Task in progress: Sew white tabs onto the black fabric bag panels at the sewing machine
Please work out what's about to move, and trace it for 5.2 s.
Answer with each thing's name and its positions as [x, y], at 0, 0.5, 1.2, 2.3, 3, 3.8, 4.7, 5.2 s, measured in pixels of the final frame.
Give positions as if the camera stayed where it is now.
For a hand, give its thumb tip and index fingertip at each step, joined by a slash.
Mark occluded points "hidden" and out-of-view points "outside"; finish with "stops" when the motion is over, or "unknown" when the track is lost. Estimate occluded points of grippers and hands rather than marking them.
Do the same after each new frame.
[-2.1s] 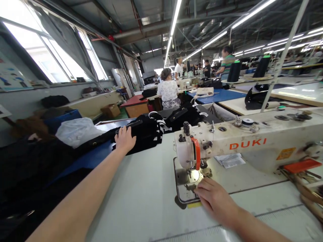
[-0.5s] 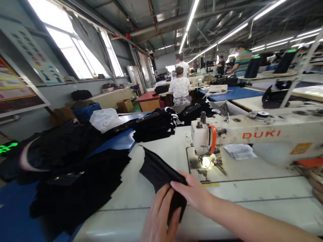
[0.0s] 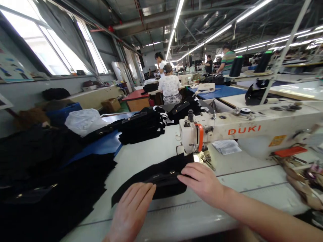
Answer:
black fabric bag panel: [154, 180] [157, 183] [158, 173] [156, 178] [156, 180] [157, 179] [157, 179] [161, 172]
white fabric tab: hidden hidden hidden [199, 176] [188, 173] [190, 167] [189, 167] [190, 160]
left hand: [145, 195]/[158, 186] [178, 193]/[180, 180] [184, 180]/[187, 167] [199, 178]/[195, 167] [184, 177]/[186, 170] [186, 169]/[190, 171] [189, 178]/[192, 169] [190, 170]/[193, 162]
right hand: [183, 180]/[178, 178] [193, 191]/[187, 186] [231, 149]/[231, 151] [206, 174]/[206, 176] [187, 168]/[189, 173] [197, 186]/[193, 184] [195, 172]/[195, 173] [196, 164]/[196, 166]

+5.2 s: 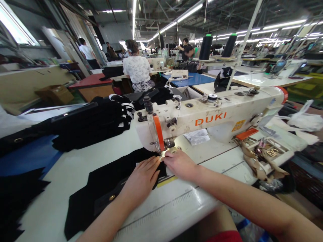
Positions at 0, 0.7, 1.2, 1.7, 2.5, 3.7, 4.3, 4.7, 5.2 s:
black fabric bag panel: [114, 188] [111, 196] [114, 189] [114, 186] [114, 182] hidden [81, 114] stops
white fabric tab: [158, 159] [159, 164] [157, 160] [157, 159] hidden hidden [97, 101] stops
left hand: [158, 172]/[162, 161] [159, 180]/[163, 168] [158, 172]/[161, 162] [158, 170]/[162, 160] [157, 166]/[160, 157] unknown
right hand: [165, 163]/[165, 165] [165, 164]/[165, 165] [165, 164]/[165, 165] [164, 164]/[165, 165] [166, 163]/[167, 165] [166, 175]/[161, 180] [166, 179]/[161, 184] stops

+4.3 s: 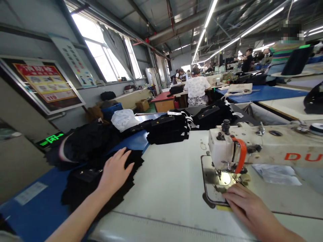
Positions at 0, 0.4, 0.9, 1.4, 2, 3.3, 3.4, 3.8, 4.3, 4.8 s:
black fabric bag panel: [91, 176] [95, 176] [113, 180] [182, 191] [180, 180] [182, 189] [182, 189] [182, 189] [181, 187] [182, 185]
white fabric tab: hidden hidden hidden hidden hidden [216, 194] [212, 190] [210, 186] [209, 175] [216, 180]
white fabric tab: hidden hidden hidden hidden hidden [225, 201] [227, 201] [279, 165] hidden hidden
left hand: [134, 161]/[131, 153] [98, 167]/[98, 173] [160, 172]/[159, 179] [202, 193]/[204, 181] [204, 196]/[204, 179] [217, 195]/[213, 192] [212, 187]/[209, 190] [209, 182]/[207, 186] [205, 172]/[204, 177] [212, 182]/[217, 180]
right hand: [229, 199]/[222, 201] [229, 201]/[223, 202] [228, 198]/[222, 200] [231, 190]/[225, 191] [285, 177]/[285, 182] [225, 199]/[225, 196] [236, 198]/[234, 196] [291, 173]/[285, 170] [222, 200]/[218, 196] [223, 205]/[218, 199]

